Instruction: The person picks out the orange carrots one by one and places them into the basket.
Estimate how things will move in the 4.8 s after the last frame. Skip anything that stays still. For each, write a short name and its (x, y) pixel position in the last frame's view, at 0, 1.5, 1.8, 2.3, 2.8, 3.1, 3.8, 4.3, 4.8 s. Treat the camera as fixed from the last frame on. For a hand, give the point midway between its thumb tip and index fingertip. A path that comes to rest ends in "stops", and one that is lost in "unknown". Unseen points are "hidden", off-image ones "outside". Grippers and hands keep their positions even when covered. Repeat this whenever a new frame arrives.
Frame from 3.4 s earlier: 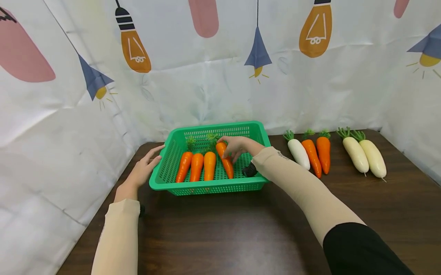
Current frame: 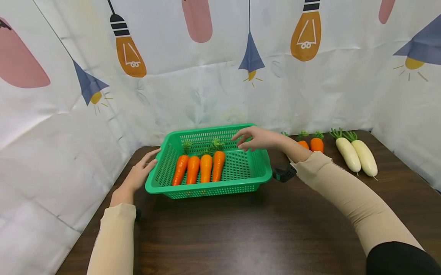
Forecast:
thick orange carrot with green top: (317, 146) (317, 146) (317, 146) (317, 146) (317, 146) (317, 146) (317, 154) stops
right hand: (229, 145) (288, 140) (295, 141) (306, 143) (312, 144) stops

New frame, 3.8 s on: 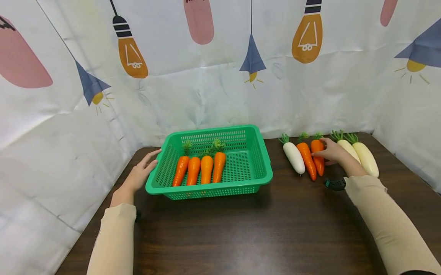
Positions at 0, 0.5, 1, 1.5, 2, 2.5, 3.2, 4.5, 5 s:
thick orange carrot with green top: (318, 156) (319, 156) (321, 157) (323, 157) (325, 154) (323, 150) (315, 142) (282, 140) (270, 138)
right hand: (314, 147) (314, 147) (316, 147) (319, 147) (322, 143) (321, 138) (314, 129) (280, 125) (266, 125)

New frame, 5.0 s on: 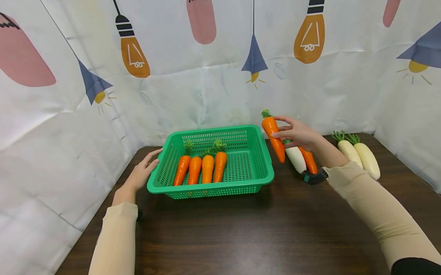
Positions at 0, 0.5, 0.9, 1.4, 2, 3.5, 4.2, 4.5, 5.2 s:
thick orange carrot with green top: (274, 137) (261, 136) (250, 136) (241, 135) (233, 139) (232, 156) (233, 160) (232, 162) (231, 165)
right hand: (268, 125) (255, 124) (244, 124) (234, 124) (226, 128) (220, 147) (222, 153) (223, 153) (225, 156)

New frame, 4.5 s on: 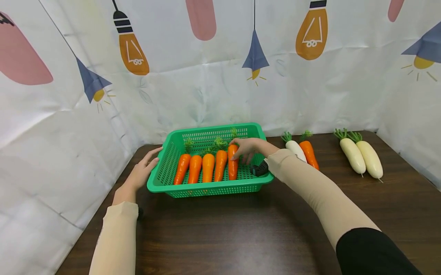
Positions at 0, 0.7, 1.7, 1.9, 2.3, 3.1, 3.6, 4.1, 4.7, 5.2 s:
right hand: (223, 152) (225, 155) (226, 147) (228, 145) (232, 142) (255, 142) (275, 143) (291, 145) (304, 147) (304, 148)

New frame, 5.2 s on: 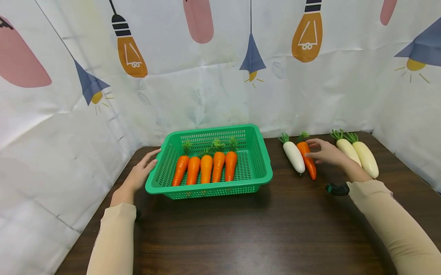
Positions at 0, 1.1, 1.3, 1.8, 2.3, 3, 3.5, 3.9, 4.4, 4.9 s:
slender orange carrot with green top: (307, 159) (308, 159) (309, 158) (312, 155) (312, 149) (293, 136) (280, 135) (270, 136) (259, 133) (253, 132)
right hand: (301, 148) (300, 148) (303, 147) (309, 144) (310, 136) (290, 123) (279, 121) (268, 122) (257, 120) (249, 120)

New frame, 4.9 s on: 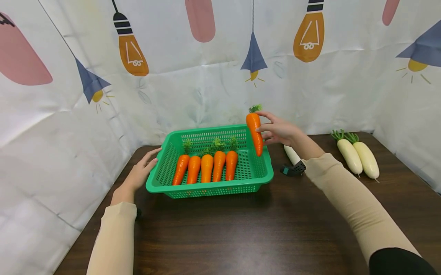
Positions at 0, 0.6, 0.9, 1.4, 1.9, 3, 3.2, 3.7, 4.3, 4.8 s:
slender orange carrot with green top: (256, 132) (244, 135) (239, 136) (231, 139) (233, 146) (239, 158) (238, 158) (240, 160) (241, 162) (242, 163)
right hand: (250, 120) (237, 123) (232, 124) (223, 126) (222, 135) (227, 147) (227, 148) (229, 149) (230, 155) (231, 153)

